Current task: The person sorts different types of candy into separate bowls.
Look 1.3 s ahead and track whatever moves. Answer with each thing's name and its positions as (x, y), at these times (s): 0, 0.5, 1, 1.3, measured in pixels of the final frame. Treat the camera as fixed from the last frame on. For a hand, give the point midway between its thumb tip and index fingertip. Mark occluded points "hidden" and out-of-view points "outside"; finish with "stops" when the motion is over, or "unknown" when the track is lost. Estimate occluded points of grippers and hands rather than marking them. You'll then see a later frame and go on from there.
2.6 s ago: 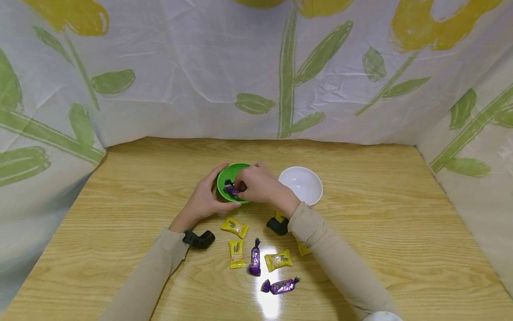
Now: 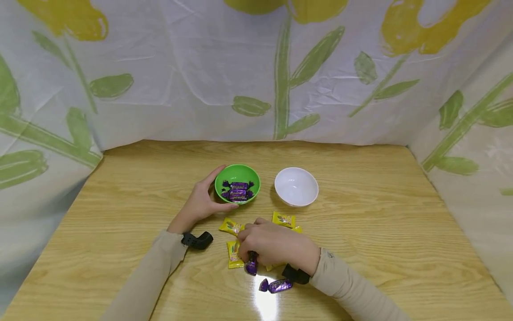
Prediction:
purple wrapped candy: (252, 260) (252, 259) (249, 252) (245, 232)
right hand: (249, 258) (250, 256) (249, 250) (244, 235)

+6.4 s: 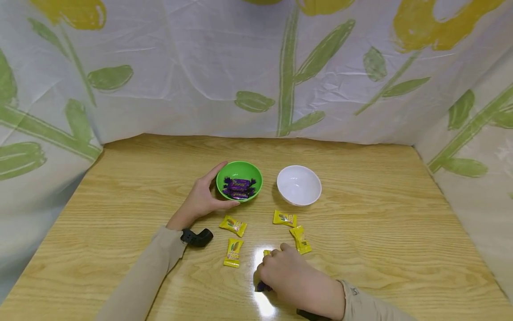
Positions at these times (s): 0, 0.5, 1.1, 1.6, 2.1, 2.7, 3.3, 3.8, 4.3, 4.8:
purple wrapped candy: (265, 286) (262, 264) (255, 221) (247, 178) (240, 174) (237, 180) stops
left hand: (228, 182) (229, 182) (227, 182) (228, 182) (229, 182) (228, 182) (227, 182) (228, 181) (225, 167) (249, 163)
right hand: (262, 284) (262, 264) (251, 222) (241, 180) (238, 177) (238, 180) (237, 182) (239, 175) (250, 181) (233, 223)

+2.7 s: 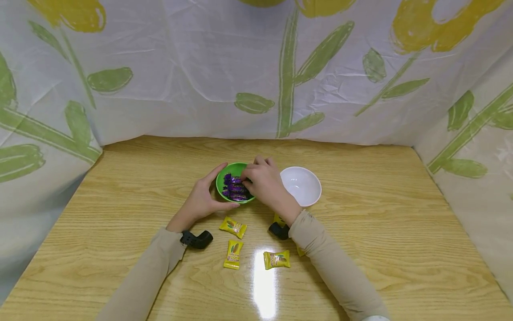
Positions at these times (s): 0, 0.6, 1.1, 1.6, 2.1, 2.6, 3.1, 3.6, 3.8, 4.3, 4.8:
yellow wrapped candy: (233, 227) (233, 227) (233, 227) (233, 227) (233, 227) (234, 229) (254, 233) (284, 227) (298, 212) (302, 200) (294, 195)
left hand: (228, 183) (227, 183) (228, 182) (225, 168) (248, 165) (279, 170) (287, 174) (291, 180) (291, 181) (286, 175) (295, 184)
right hand: (238, 181) (236, 183) (239, 176) (250, 183) (233, 224) (236, 232) (257, 235) (284, 228) (298, 211) (302, 198) (293, 195)

